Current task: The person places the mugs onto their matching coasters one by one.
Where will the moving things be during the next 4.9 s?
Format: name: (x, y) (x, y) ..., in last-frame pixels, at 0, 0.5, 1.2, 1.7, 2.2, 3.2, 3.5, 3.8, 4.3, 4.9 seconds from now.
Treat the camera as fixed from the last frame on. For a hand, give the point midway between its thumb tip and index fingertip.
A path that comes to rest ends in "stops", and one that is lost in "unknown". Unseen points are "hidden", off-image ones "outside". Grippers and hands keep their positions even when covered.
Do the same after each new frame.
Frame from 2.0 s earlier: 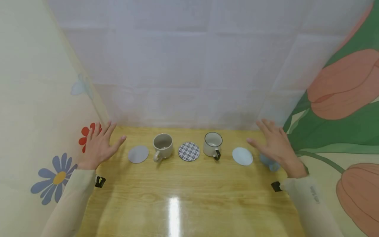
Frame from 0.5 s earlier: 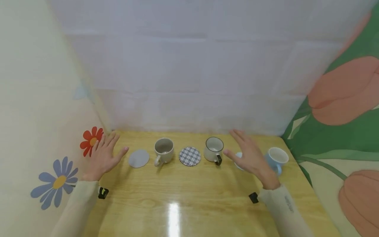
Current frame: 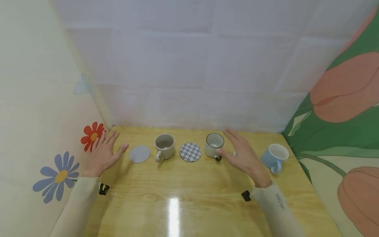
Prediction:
right hand: (224, 141) (215, 145) (208, 147) (201, 149) (198, 151) (190, 156) (188, 157) (185, 159) (182, 159) (180, 160)

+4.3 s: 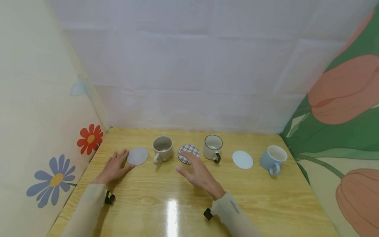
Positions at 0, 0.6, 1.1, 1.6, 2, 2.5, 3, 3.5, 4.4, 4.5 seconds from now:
right hand: (180, 161) (178, 162) (174, 163) (171, 165) (170, 165) (166, 167) (165, 167) (163, 166) (159, 165) (158, 165)

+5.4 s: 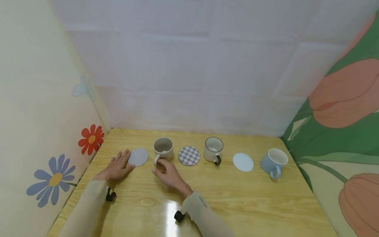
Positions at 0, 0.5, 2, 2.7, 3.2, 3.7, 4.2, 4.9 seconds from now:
grey-beige ceramic mug: (163, 149) (164, 149) (163, 150) (160, 149) (156, 148) (155, 147) (151, 146) (148, 145)

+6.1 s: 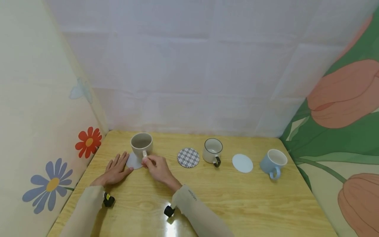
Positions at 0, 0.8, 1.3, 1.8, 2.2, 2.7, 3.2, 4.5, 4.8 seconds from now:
grey-beige ceramic mug: (142, 145) (140, 146) (137, 148) (135, 148) (135, 149) (134, 150) stops
right hand: (144, 162) (142, 164) (140, 164) (138, 164) (138, 164) (138, 165) (138, 165) (136, 167) (136, 169)

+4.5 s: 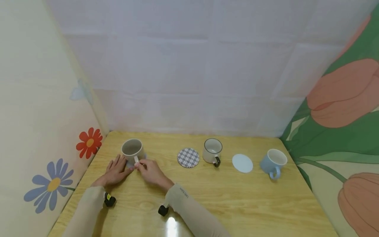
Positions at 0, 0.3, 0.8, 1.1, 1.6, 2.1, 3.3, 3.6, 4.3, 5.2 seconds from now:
left hand: (132, 162) (132, 162) (132, 162) (130, 161) (126, 158) (125, 153) (139, 149) (144, 149) (154, 148) (168, 149)
right hand: (136, 168) (136, 169) (138, 167) (141, 165) (146, 164) (152, 162) (168, 158) (170, 158) (178, 157) (185, 155)

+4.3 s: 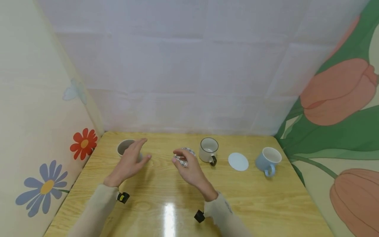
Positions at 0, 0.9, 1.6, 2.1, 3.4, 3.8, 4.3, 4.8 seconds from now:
left hand: (150, 148) (165, 149) (170, 151) (174, 152) (176, 155) stops
right hand: (175, 157) (182, 155) (188, 153) (195, 151) (209, 152) (213, 153) (216, 155) (217, 157)

